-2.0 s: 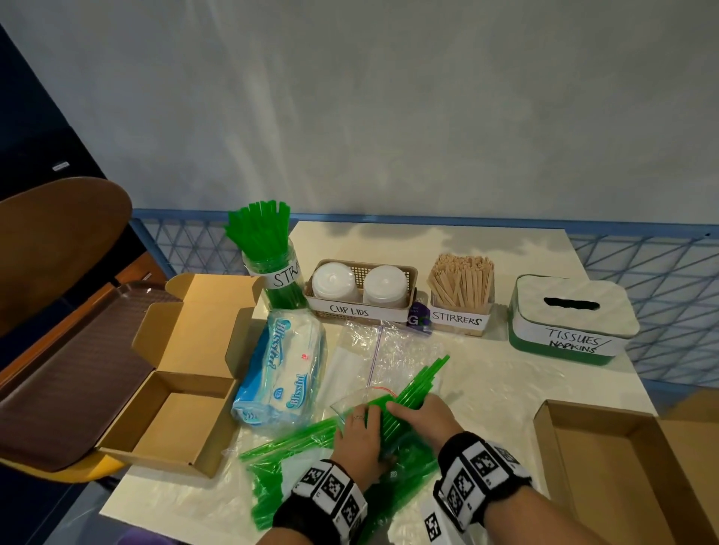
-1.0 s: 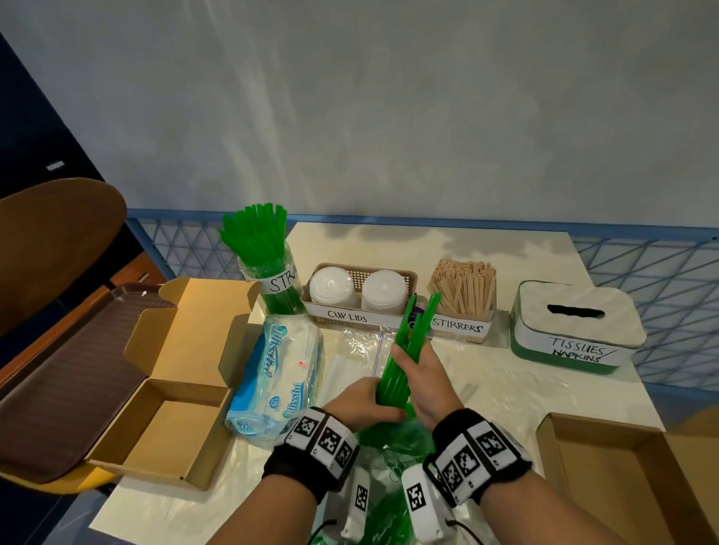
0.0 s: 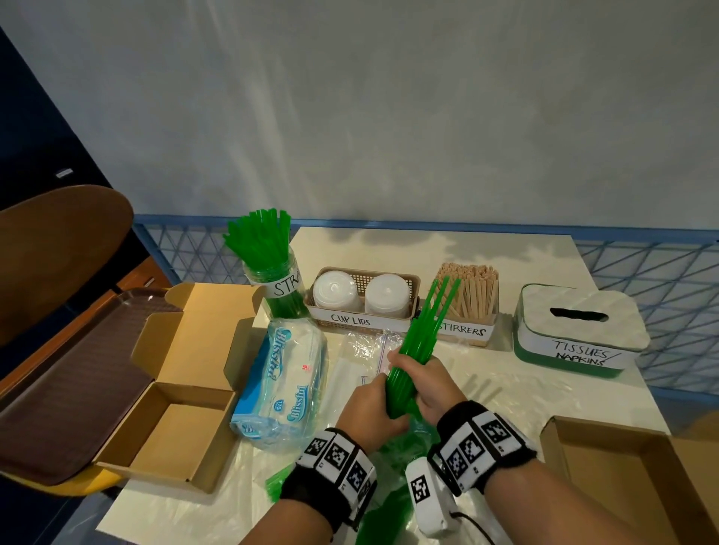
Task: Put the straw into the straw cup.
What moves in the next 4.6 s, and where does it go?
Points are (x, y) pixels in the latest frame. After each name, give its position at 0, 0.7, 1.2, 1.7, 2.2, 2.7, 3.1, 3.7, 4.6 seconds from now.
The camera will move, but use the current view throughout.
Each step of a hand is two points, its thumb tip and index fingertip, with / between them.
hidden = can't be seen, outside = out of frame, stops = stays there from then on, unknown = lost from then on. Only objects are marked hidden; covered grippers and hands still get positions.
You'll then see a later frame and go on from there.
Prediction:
bundle of green straws: (410, 362) (445, 339) (465, 329) (459, 241) (372, 211) (305, 168) (284, 173) (266, 184) (259, 216)
clear zip bag: (388, 483) (391, 486) (390, 487) (380, 453) stops
left hand: (409, 410)/(396, 390) (399, 438)/(387, 416) (396, 449)/(386, 422) (329, 309)/(374, 340) (318, 288)/(359, 313) (252, 228)/(204, 183) (258, 260)/(219, 219) (260, 242)/(250, 227) (238, 200)/(247, 202)
right hand: (386, 357)/(387, 358) (443, 292)/(447, 300) (466, 284)/(472, 282) (442, 202)/(453, 202) (326, 201)/(332, 198) (283, 162)/(286, 162) (266, 171)/(268, 168) (248, 188)/(252, 186) (244, 221)/(252, 219)

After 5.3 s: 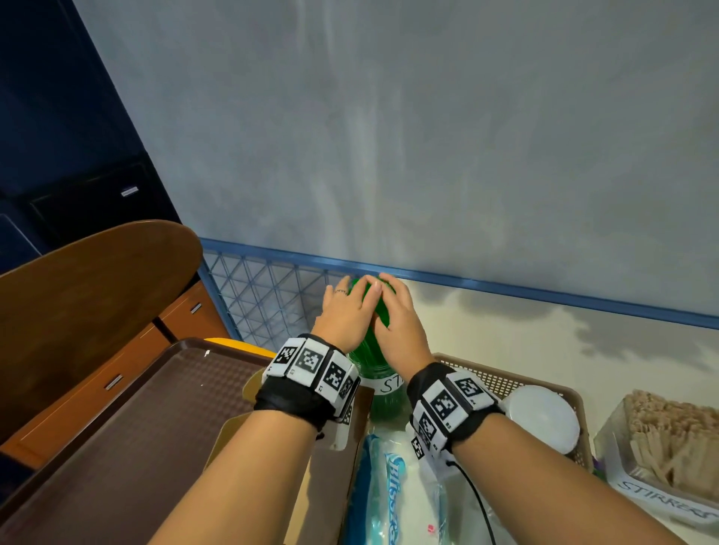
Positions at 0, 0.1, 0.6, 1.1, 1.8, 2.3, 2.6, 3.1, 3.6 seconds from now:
left hand: (374, 294)/(365, 276) (375, 292)/(364, 274) outside/(548, 495) outside outside outside outside outside outside
right hand: (371, 310)/(368, 275) (369, 316)/(372, 271) (569, 460)/(560, 446) outside outside outside outside outside outside

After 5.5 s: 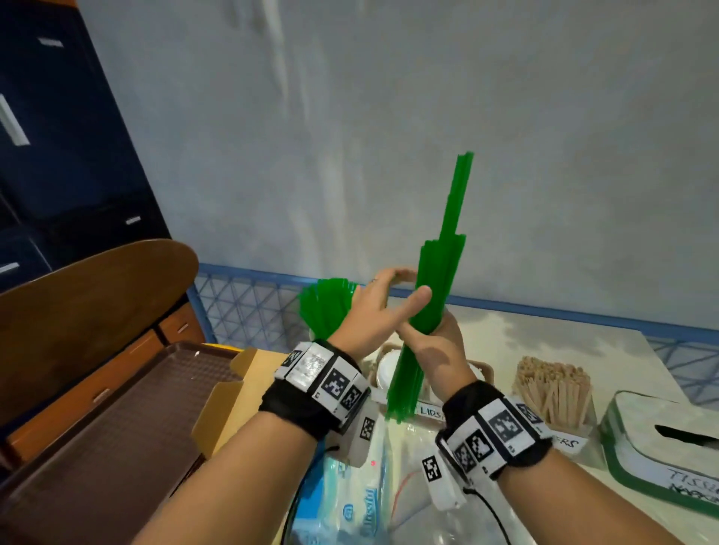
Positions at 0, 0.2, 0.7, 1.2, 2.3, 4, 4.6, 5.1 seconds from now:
bundle of green straws: (429, 298) (429, 256) (385, 245) (370, 246) (347, 259) (336, 295) hidden hidden
left hand: (439, 289)/(427, 276) (335, 252)/(306, 242) (334, 327)/(287, 293) (331, 316)/(322, 299) (327, 315)/(324, 300) (348, 262)/(353, 247) (310, 261)/(309, 251) (298, 299)/(294, 288)
right hand: (391, 317)/(404, 310) (389, 270)/(402, 269) (357, 257)/(365, 254) (347, 253)/(356, 249) (331, 264)/(341, 260) (334, 293)/(340, 283) (326, 279)/(333, 255) (335, 301)/(357, 278)

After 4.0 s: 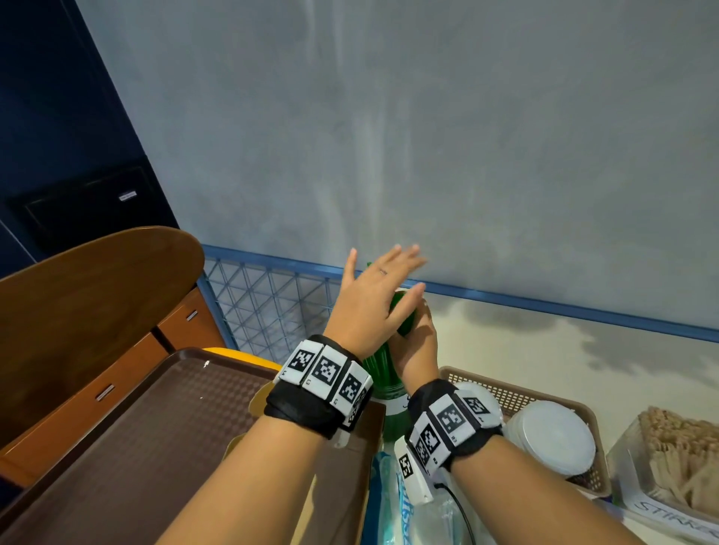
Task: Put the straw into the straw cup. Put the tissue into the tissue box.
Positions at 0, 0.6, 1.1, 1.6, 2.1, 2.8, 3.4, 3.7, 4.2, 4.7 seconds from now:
left hand: (421, 282)/(424, 255) (361, 275)/(356, 256) (341, 324)/(332, 304) (417, 364)/(379, 320) (411, 332)/(394, 302) (365, 290)/(396, 302) (360, 289)/(371, 322) (349, 297)/(381, 318) (348, 301)/(377, 321) (396, 288)/(386, 286)
right hand: (388, 313)/(395, 298) (384, 301)/(394, 267) (399, 335)/(421, 294) (374, 375)/(391, 315) (391, 346)/(402, 295) (385, 354)/(445, 284) (422, 374)/(428, 359) (413, 371)/(417, 341) (408, 378)/(419, 368) (464, 374)/(468, 369)

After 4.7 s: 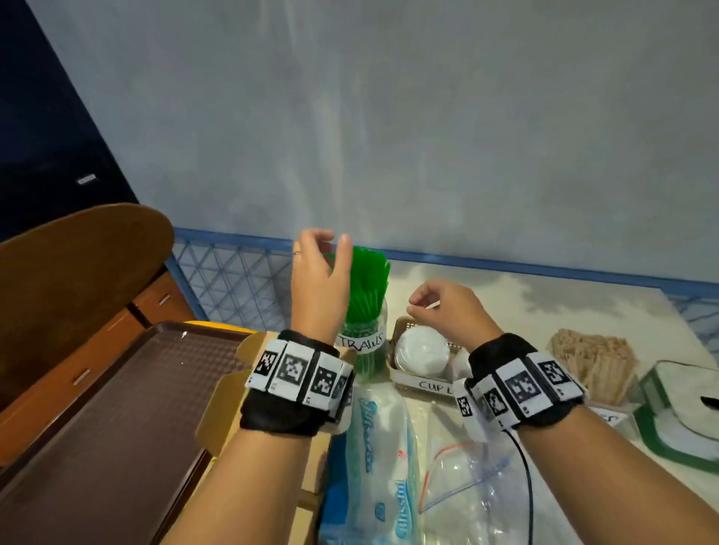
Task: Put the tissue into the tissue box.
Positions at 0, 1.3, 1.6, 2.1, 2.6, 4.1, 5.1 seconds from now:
clear zip bag: (461, 500) outside (632, 534) (598, 487) (598, 518) (482, 522) (517, 429)
blue and white tissue pack: (371, 470) (371, 470) (371, 470) (371, 470) (371, 470) (371, 470) (420, 458)
left hand: (342, 231)/(336, 232) (458, 386)/(437, 378) (498, 429)/(481, 422) (482, 419)/(490, 383) (460, 384)/(473, 358) (462, 476)/(444, 427) (426, 441)/(418, 399)
right hand: (407, 307)/(411, 303) (649, 467)/(643, 491) (684, 444)/(671, 460) (651, 508)/(665, 433) outside (480, 496)/(494, 448) (447, 440)/(433, 455)

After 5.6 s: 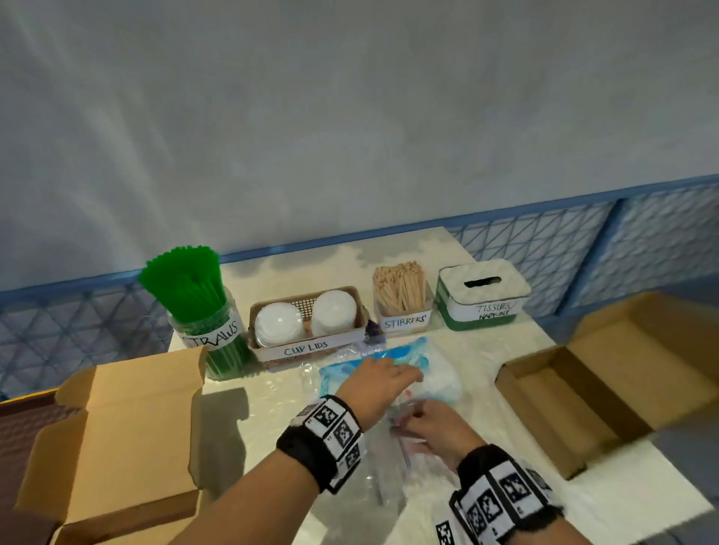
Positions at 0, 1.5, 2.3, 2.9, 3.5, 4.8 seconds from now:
white slotted tissue box lid: (483, 282) (495, 276) (499, 293) (497, 299) (485, 280) (299, 422)
left hand: (393, 386)/(421, 372) (467, 317)/(454, 260) (481, 334)/(454, 265) (481, 337)/(450, 268) (489, 341)/(439, 273) (270, 428)/(276, 410)
right hand: (399, 423)/(395, 419) (471, 290)/(471, 288) (467, 299)/(468, 308) (468, 301)/(465, 313) (478, 277)/(485, 290) (317, 417)/(311, 372)

